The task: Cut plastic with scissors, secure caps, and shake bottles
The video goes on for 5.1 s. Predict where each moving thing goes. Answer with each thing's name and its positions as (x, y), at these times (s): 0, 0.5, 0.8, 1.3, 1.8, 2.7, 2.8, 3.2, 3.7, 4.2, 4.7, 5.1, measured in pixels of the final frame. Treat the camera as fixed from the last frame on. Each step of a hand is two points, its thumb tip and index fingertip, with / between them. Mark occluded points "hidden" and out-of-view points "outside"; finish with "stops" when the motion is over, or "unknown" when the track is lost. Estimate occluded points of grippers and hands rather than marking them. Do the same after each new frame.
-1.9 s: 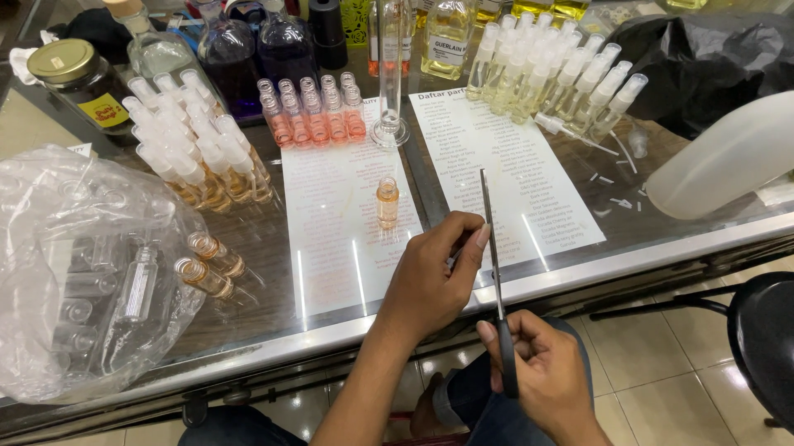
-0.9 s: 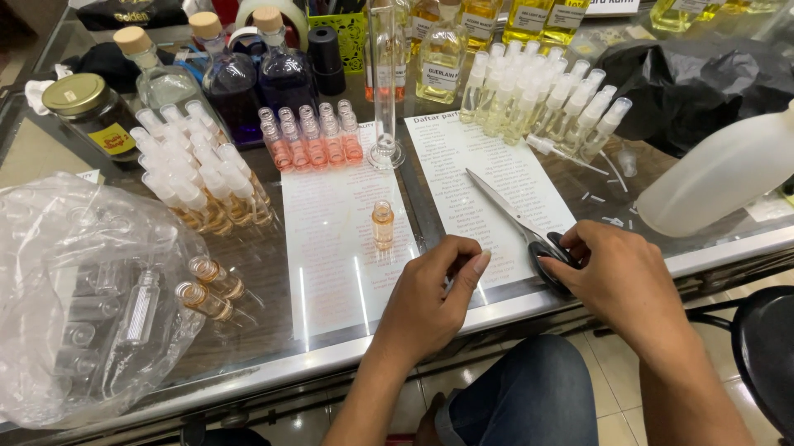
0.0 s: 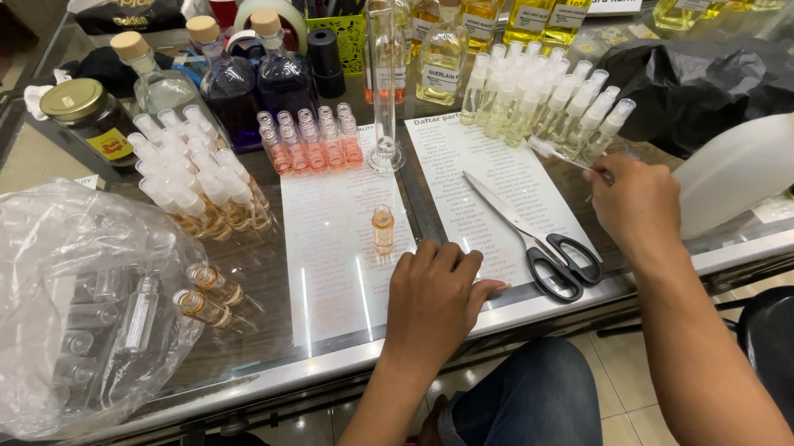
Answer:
black-handled scissors: (533, 238) (533, 238) (533, 238) (533, 238) (529, 233) (555, 302) (534, 310) (520, 315) (514, 309) (511, 308) stops
white spray cap with dip tube: (545, 149) (521, 244) (490, 270) (487, 255) (492, 238) (462, 258) stops
left hand: (506, 283)/(468, 272) (530, 305)/(499, 242) (504, 286)/(497, 261) (495, 252)/(494, 250) (495, 231)/(488, 234) (484, 247)/(481, 249) (484, 244)/(483, 248) (487, 242)/(486, 250) (492, 242)/(490, 250) (493, 246)/(494, 251) stops
right hand: (595, 172)/(594, 172) (601, 236)/(592, 228) (500, 271)/(491, 275) (562, 276)/(567, 262) (550, 273)/(557, 233) (538, 368)/(534, 329) (516, 363)/(522, 336) (497, 354)/(507, 346) (491, 348)/(501, 342) (488, 349)/(498, 344) (485, 350)/(496, 342) (480, 344)/(500, 356)

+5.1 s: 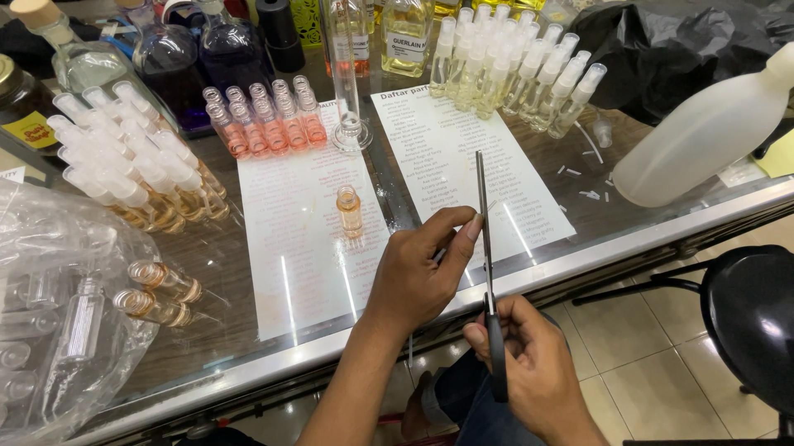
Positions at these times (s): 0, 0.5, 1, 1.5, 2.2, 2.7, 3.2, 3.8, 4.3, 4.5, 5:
black-handled scissors: (490, 294) (493, 295) (531, 257) (531, 188) (498, 181) stops
small glass bottle of amber perfume: (350, 212) (350, 212) (350, 212) (350, 212) (350, 212) (350, 212) (345, 213) (339, 216) (335, 222) (336, 219) (342, 219)
white spray cap with dip tube: (444, 249) (447, 250) (447, 249) (444, 252) (433, 350) (445, 173) (370, 167) (350, 191) (350, 195) stops
left hand: (474, 230)/(478, 233) (475, 231)/(480, 233) (476, 230)/(477, 230) (469, 231)/(469, 228) (395, 353)/(396, 346) (380, 216)/(342, 176) (367, 220)/(358, 201) (366, 221)/(358, 213) (370, 227)/(357, 214) (370, 226)/(355, 205) (370, 228)/(354, 204)
right hand: (464, 328)/(485, 338) (466, 320)/(499, 345) (509, 285)/(528, 301) (537, 216)/(568, 212) (435, 374)/(441, 335) (424, 195)/(435, 160) (376, 184)/(355, 160) (373, 176)/(347, 193) (331, 193)/(379, 174) (364, 210)/(355, 185) (359, 206)/(368, 191)

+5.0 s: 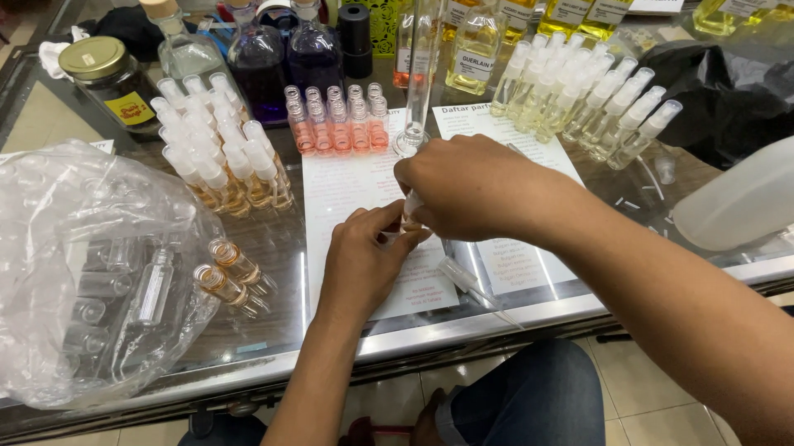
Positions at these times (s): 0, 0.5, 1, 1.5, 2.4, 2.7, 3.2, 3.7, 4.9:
small glass bottle of amber perfume: (409, 221) (410, 221) (403, 221) (403, 256) (396, 255) (389, 251) (399, 244) (392, 221) (453, 180)
white spray cap with dip tube: (413, 202) (414, 197) (407, 193) (409, 237) (396, 232) (390, 229) (408, 222) (412, 188) (514, 142)
left hand: (422, 234)/(409, 208) (419, 235)/(408, 207) (412, 229)/(402, 202) (434, 257)/(426, 247) (418, 251)/(404, 270) (404, 244)/(392, 263) (417, 249)/(404, 271) (420, 238)/(393, 251) (435, 290)/(426, 269)
right hand: (418, 211)/(427, 198) (417, 209)/(421, 187) (400, 207)/(412, 197) (396, 264)/(388, 240) (388, 254)/(374, 231) (377, 251)/(371, 231) (398, 242)/(390, 227) (397, 204)/(389, 191) (496, 157)/(481, 144)

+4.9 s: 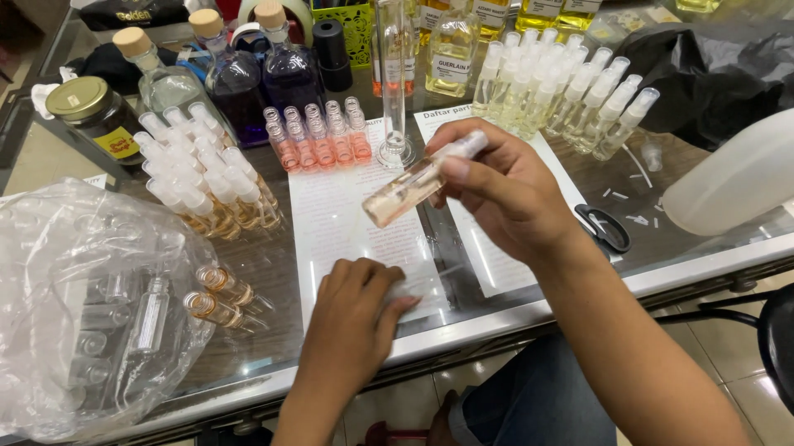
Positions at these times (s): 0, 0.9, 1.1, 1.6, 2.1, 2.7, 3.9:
small glass bottle of amber perfume: (402, 195) (415, 142) (397, 219) (319, 113) (233, 247) (206, 251) (205, 239)
white spray cap with dip tube: (462, 150) (454, 145) (430, 164) (365, 169) hidden hidden (179, 216)
left hand: (413, 300)/(403, 279) (359, 288)/(357, 277) (359, 288)/(357, 279) (358, 290)/(361, 277) (365, 298)/(360, 284) (365, 301)/(360, 293) (366, 298)/(363, 285)
right hand: (446, 166)/(433, 154) (469, 143)/(442, 135) (419, 182)/(409, 175) (366, 174)/(362, 145) (246, 223)/(220, 227) (201, 213)/(180, 225) (216, 296)/(195, 276)

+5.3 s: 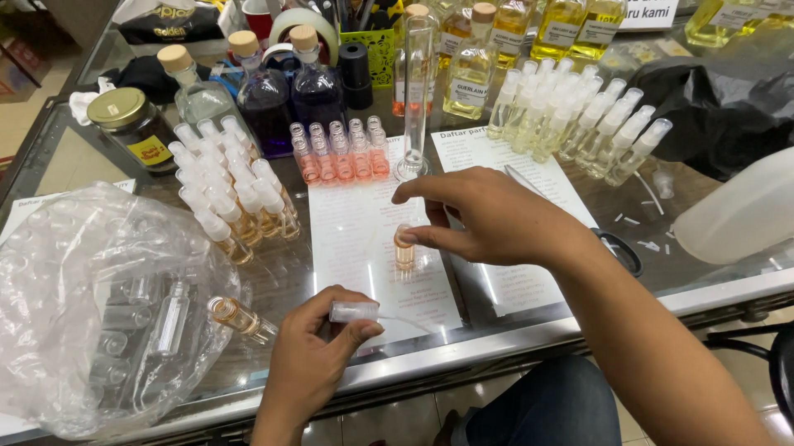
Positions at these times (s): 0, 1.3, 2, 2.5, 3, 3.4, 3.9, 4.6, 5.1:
white spray cap with dip tube: (355, 311) (405, 176) (405, 219) (410, 216) stops
left hand: (381, 321)/(371, 314) (418, 252)/(410, 246) (419, 251)/(411, 245) (423, 248)/(415, 229) stops
right hand: (406, 242)/(397, 207) (400, 208)/(403, 156) (407, 237)/(396, 201) (399, 240)/(390, 197) (409, 231)/(391, 190) (418, 234)/(393, 204) (412, 234)/(396, 199) (408, 238)/(404, 201) (410, 241)/(415, 198)

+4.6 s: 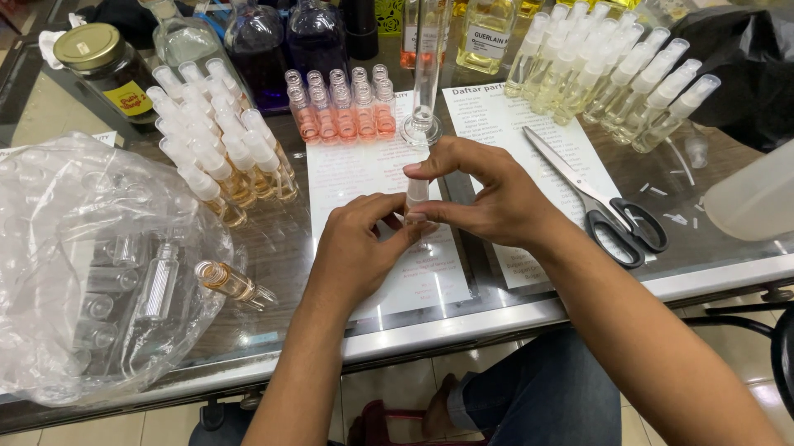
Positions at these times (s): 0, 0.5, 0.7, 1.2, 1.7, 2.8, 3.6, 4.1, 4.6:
small glass bottle of amber perfume: (416, 217) (415, 219) (416, 215) (414, 216) (414, 219) (401, 232) (402, 255) (393, 240) (411, 256)
white spray cap with dip tube: (418, 191) (419, 190) (419, 188) (420, 187) (421, 190) (422, 200) (407, 220) (404, 210) (422, 228)
left hand: (432, 227)/(421, 205) (431, 225)/(417, 206) (435, 225)/(420, 210) (436, 226)/(421, 207) (431, 227)/(420, 207) (433, 235)/(418, 233) (443, 272)/(426, 286) (421, 230)/(416, 234) (452, 261)/(454, 218)
right hand: (414, 216)/(411, 175) (416, 219)/(423, 172) (420, 212)/(425, 172) (412, 214)/(402, 191) (410, 219)/(424, 195) (408, 229)/(385, 201) (406, 250)/(364, 235) (389, 238)/(373, 231) (412, 260)/(398, 254)

